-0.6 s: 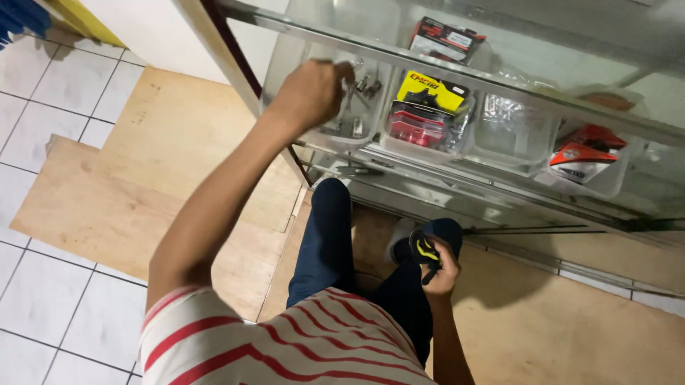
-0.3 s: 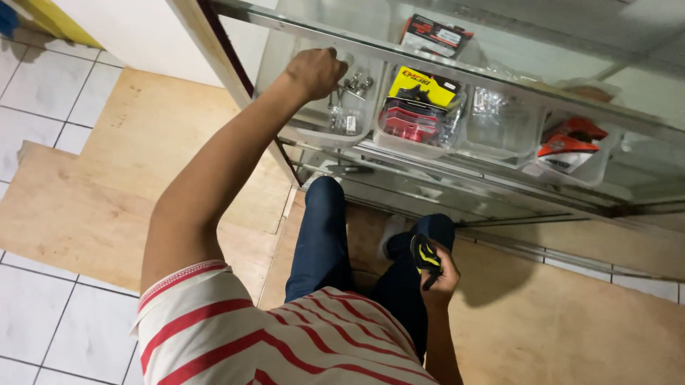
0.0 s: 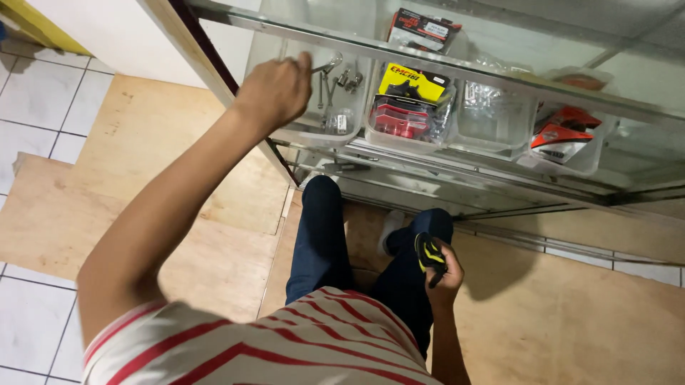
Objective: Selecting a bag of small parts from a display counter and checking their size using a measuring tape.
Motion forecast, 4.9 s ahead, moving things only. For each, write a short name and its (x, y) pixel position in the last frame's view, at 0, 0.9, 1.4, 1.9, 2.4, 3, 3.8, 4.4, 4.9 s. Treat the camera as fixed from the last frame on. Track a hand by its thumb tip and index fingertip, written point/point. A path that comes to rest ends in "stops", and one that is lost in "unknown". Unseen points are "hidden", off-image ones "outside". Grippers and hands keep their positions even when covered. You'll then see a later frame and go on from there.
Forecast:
yellow and black cloth: (430, 256) (466, 214) (479, 217) (477, 222) (481, 235) (450, 256) (462, 234) (486, 223) (477, 209)
long silver bolt: (322, 68) (405, 241) (410, 253) (415, 257) (413, 254) (405, 251) (410, 264) (427, 257) (425, 257)
left hand: (300, 73)/(293, 74) (392, 258)/(395, 273) (397, 271)/(399, 286) (399, 274)/(404, 278) (401, 269)/(401, 274) (384, 261)/(382, 279) (397, 280)/(391, 293) (417, 272)/(415, 269) (415, 272)/(406, 272)
right hand: (431, 259)/(435, 242) (455, 227)/(455, 216) (467, 223)/(482, 202) (452, 240)/(473, 214) (462, 243)/(482, 221) (424, 281)/(432, 279) (441, 270)/(453, 241) (449, 247)/(476, 221) (460, 220)/(481, 201)

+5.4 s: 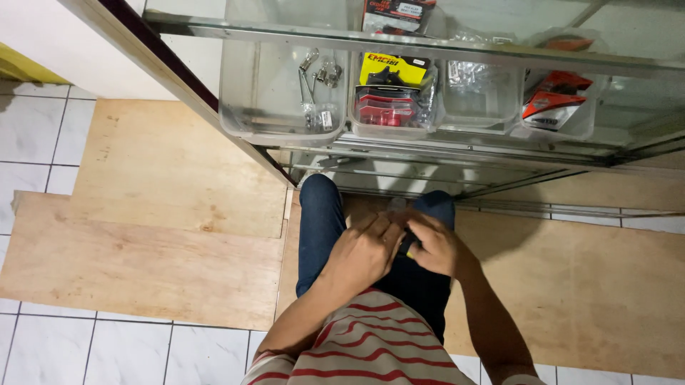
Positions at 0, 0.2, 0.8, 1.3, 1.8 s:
yellow and black cloth: (409, 244) (406, 256) (414, 223) (456, 191) (437, 198)
long silver bolt: (408, 230) (400, 231) (389, 203) (400, 220) (408, 225)
left hand: (398, 237)/(391, 232) (405, 236)/(399, 227) (386, 228)/(393, 216) (402, 236)/(407, 234) (402, 236)/(407, 245)
right hand: (414, 242)/(394, 214) (402, 248)/(393, 238) (425, 242)/(417, 221) (443, 211)/(460, 190) (438, 194)/(446, 183)

